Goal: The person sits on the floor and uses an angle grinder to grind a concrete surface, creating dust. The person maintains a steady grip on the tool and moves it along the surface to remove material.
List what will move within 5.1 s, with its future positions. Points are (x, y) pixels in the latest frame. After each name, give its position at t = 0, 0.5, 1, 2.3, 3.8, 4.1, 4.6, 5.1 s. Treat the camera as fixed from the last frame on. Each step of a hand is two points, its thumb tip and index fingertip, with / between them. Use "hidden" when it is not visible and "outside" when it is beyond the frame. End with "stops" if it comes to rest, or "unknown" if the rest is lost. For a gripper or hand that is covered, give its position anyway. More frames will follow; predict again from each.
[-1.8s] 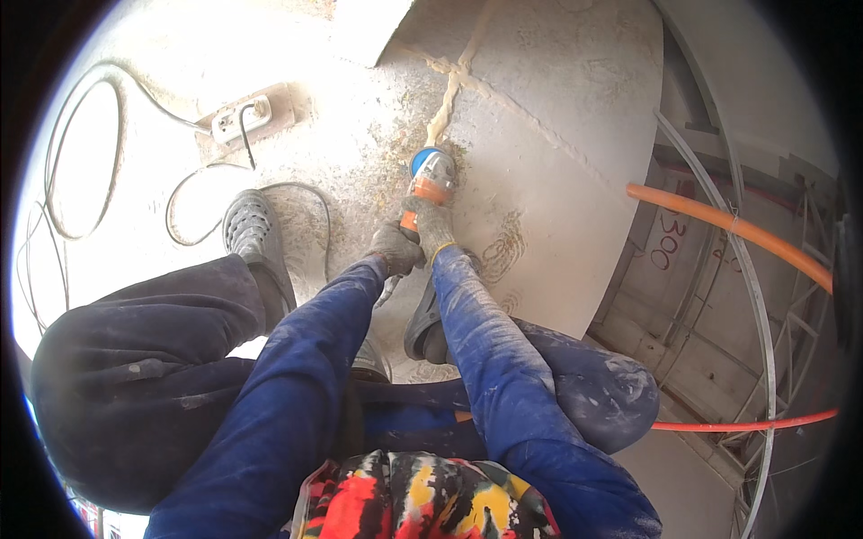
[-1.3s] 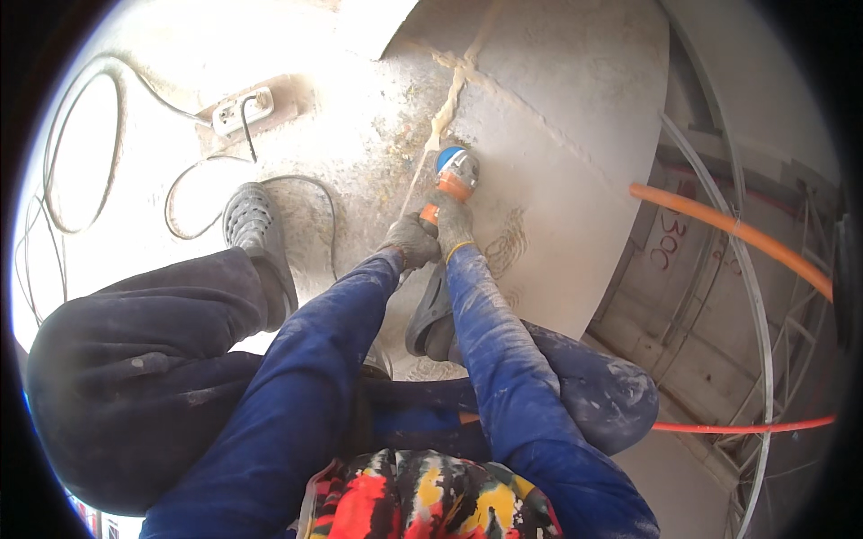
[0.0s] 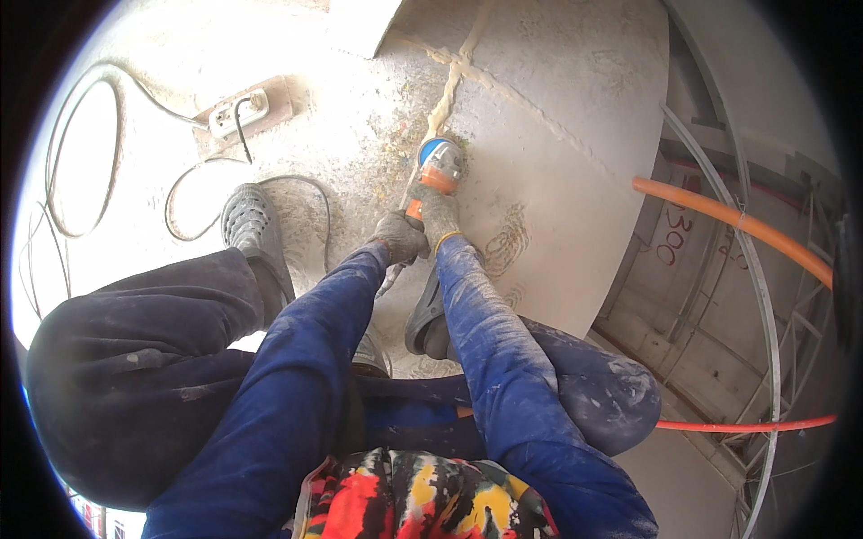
orange angle grinder with blue disc: (434, 181) (507, 153) (543, 150) (429, 181) (426, 178) (432, 177) (444, 180) (440, 179)
left hand: (426, 250)/(421, 236) (491, 237)/(491, 222) (510, 241)/(500, 210) (420, 239)/(416, 224) (419, 248)/(415, 234) (424, 244)/(421, 225) (431, 235)/(427, 216) (430, 239)/(426, 222)
right hand: (412, 185)/(422, 190) (481, 163)/(485, 164) (528, 162)/(517, 160) (410, 189)/(410, 197) (412, 187)/(412, 197) (411, 186)/(410, 197) (422, 189)/(420, 200) (417, 185)/(419, 198)

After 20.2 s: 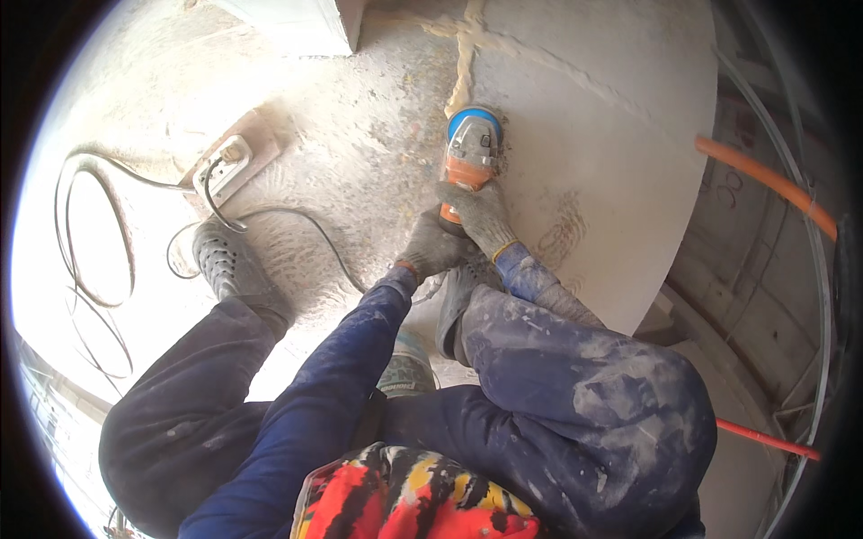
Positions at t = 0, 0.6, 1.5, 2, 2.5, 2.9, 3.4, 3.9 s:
orange angle grinder with blue disc: (467, 170) (467, 170) (488, 173) (486, 172) (480, 169) (493, 167) (481, 167) (476, 168)
left hand: (481, 244)/(473, 222) (479, 243)/(471, 223) (486, 244)/(478, 216) (486, 244)/(477, 216) (490, 238)/(478, 215) (498, 237)/(484, 212) (492, 238)/(480, 215) (487, 238)/(472, 215)
right hand: (438, 193)/(453, 192) (438, 190)/(454, 190) (462, 182)/(471, 188) (461, 180)/(469, 188) (455, 182)/(464, 189) (473, 178)/(479, 185) unknown

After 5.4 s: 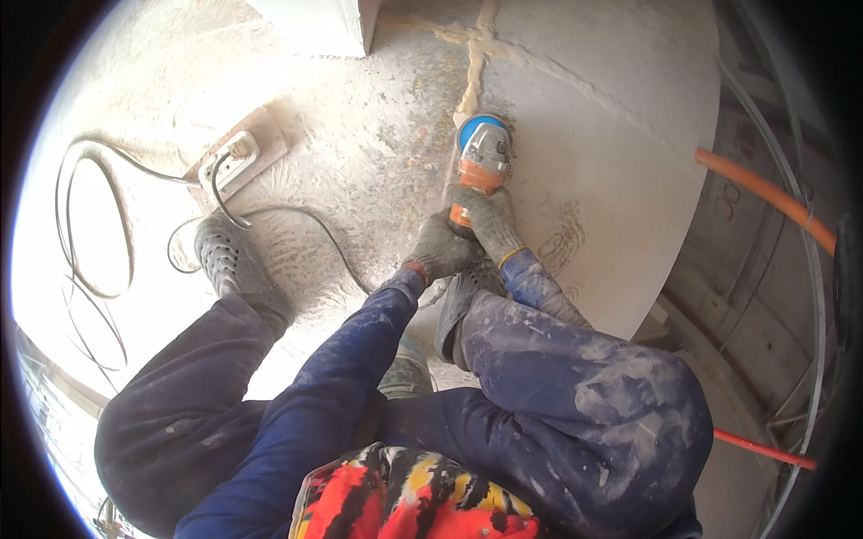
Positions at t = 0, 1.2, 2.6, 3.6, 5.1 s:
right hand: (452, 189)/(462, 197) (469, 183)/(477, 193) (449, 187)/(462, 204) stops

